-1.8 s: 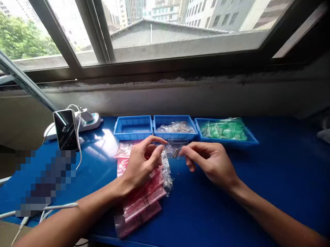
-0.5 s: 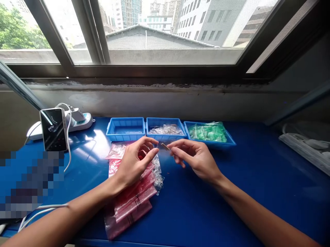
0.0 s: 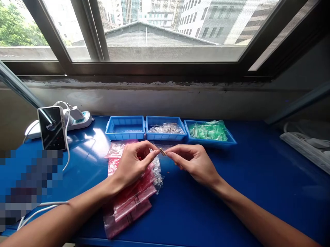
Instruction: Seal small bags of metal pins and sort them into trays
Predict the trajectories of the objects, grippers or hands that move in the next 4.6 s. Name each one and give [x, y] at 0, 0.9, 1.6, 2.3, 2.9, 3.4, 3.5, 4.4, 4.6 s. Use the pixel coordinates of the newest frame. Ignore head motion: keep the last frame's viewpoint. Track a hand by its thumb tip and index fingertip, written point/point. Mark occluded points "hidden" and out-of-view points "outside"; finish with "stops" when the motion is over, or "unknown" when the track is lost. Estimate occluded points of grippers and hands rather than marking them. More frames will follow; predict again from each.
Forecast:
small clear bag of metal pins: [162, 151] [164, 150] [163, 152] [163, 150] [169, 136] hidden hidden hidden hidden
small clear bag of metal pins: hidden hidden hidden hidden hidden [155, 153] [155, 153] [162, 150] [162, 152]
left hand: [162, 151]/[160, 157] [154, 149]/[162, 145] [162, 150]/[159, 158] [153, 150]/[162, 146] [151, 140]/[153, 139] [147, 137]/[150, 137] [147, 137]/[150, 137] [159, 147]/[159, 140] [162, 150]/[160, 154]
right hand: [165, 153]/[162, 157] [170, 153]/[163, 143] [167, 152]/[167, 163] [170, 154]/[162, 144] [174, 138]/[172, 145] [160, 156]/[151, 147] [161, 156]/[153, 150] [165, 152]/[169, 156] [164, 155]/[167, 158]

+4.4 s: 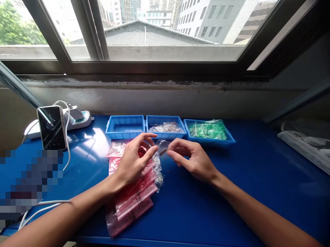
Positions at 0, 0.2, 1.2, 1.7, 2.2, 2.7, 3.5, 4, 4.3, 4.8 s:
small clear bag of metal pins: hidden hidden hidden hidden hidden hidden hidden [156, 157] [158, 155] [165, 148]
left hand: [160, 146]/[159, 139] [162, 149]/[160, 153] [157, 149]/[162, 146] [163, 150]/[158, 161] [162, 150]/[160, 154] [162, 150]/[162, 154] [151, 137]/[156, 138] [153, 139]/[156, 141] [153, 140]/[158, 142] [157, 142]/[160, 144]
right hand: [166, 151]/[170, 155] [165, 153]/[168, 157] [170, 152]/[164, 144] [168, 153]/[168, 163] [167, 153]/[162, 155] [168, 155]/[166, 158] [175, 136]/[169, 127] [161, 164]/[157, 165] [163, 162]/[153, 158] [169, 146]/[171, 151]

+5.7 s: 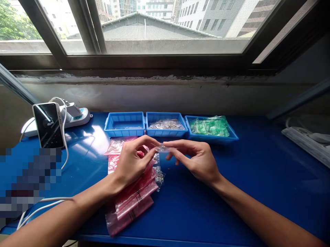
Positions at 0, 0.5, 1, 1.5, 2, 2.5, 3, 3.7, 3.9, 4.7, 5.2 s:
left hand: [159, 148]/[161, 148] [157, 147]/[163, 143] [162, 147]/[158, 156] [162, 147]/[161, 153] [156, 146]/[163, 142] [158, 142]/[160, 147] [151, 138]/[153, 138] [152, 140]/[155, 143] [155, 140]/[156, 139] [161, 146]/[159, 152] [157, 145]/[161, 143]
right hand: [168, 150]/[161, 144] [172, 150]/[164, 138] [168, 150]/[170, 162] [168, 150]/[162, 151] [171, 149]/[164, 141] [168, 146]/[167, 156] [167, 138]/[161, 133] [165, 146]/[164, 150] [169, 142]/[168, 147] [168, 150]/[168, 155] [169, 148]/[163, 141]

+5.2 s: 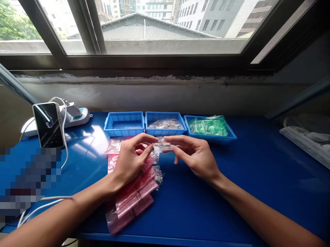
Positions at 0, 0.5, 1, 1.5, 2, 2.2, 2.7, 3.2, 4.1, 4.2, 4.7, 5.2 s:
left hand: [157, 144]/[160, 143] [156, 144]/[160, 142] [162, 147]/[158, 156] [159, 145]/[161, 145] [160, 145]/[159, 149] [161, 144]/[157, 154] [152, 136]/[156, 141] [154, 138]/[157, 144] [161, 146]/[159, 148] [160, 146]/[159, 147] [156, 144]/[161, 143] [160, 145]/[159, 149]
right hand: [168, 147]/[163, 141] [168, 148]/[163, 139] [167, 148]/[168, 160] [168, 146]/[163, 142] [166, 149]/[163, 150] [165, 152]/[172, 161] [173, 132]/[166, 131] [167, 147]/[162, 147] [163, 151]/[161, 150] [164, 150]/[161, 150] [168, 147]/[163, 139] [167, 149]/[163, 151]

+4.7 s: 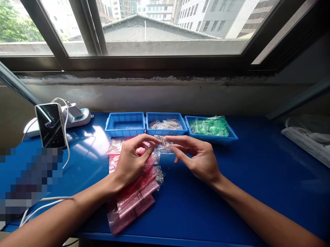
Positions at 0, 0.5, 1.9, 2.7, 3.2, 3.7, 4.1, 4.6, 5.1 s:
small clear bag of metal pins: hidden hidden hidden hidden [158, 151] [163, 144] [162, 145] [161, 148] [162, 144]
left hand: [157, 145]/[162, 144] [161, 145]/[159, 149] [160, 143]/[158, 151] [152, 137]/[156, 143] [153, 138]/[158, 147] [157, 140]/[160, 141] [161, 145]/[160, 152] [162, 148]/[160, 151] [158, 145]/[161, 142]
right hand: [169, 147]/[164, 140] [168, 149]/[164, 151] [166, 152]/[162, 155] [161, 161]/[152, 156] [164, 154]/[162, 156] [170, 142]/[171, 144] [164, 149]/[167, 150] [165, 149]/[164, 154] [168, 148]/[162, 138]

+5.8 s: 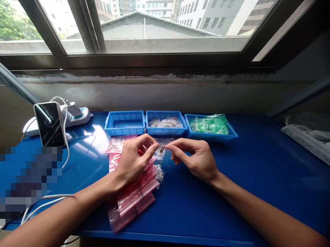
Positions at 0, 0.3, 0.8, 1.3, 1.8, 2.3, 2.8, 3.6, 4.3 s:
small clear bag of metal pins: [162, 148] [163, 150] [163, 145] [164, 144] [171, 127] hidden hidden hidden hidden
small clear bag of metal pins: [159, 154] [159, 154] [159, 154] [159, 154] [159, 154] [158, 153] [159, 151] [162, 144] [163, 145]
left hand: [161, 144]/[158, 152] [161, 145]/[157, 154] [159, 144]/[161, 141] [156, 143]/[160, 141] [154, 136]/[155, 136] [154, 137]/[156, 139] [154, 138]/[158, 141] [164, 146]/[160, 154] [164, 146]/[161, 151]
right hand: [167, 148]/[165, 152] [167, 149]/[167, 157] [169, 147]/[162, 139] [170, 146]/[162, 139] [175, 130]/[171, 137] [167, 157]/[155, 151] [166, 152]/[157, 151] [163, 151]/[161, 150] [165, 147]/[164, 151]

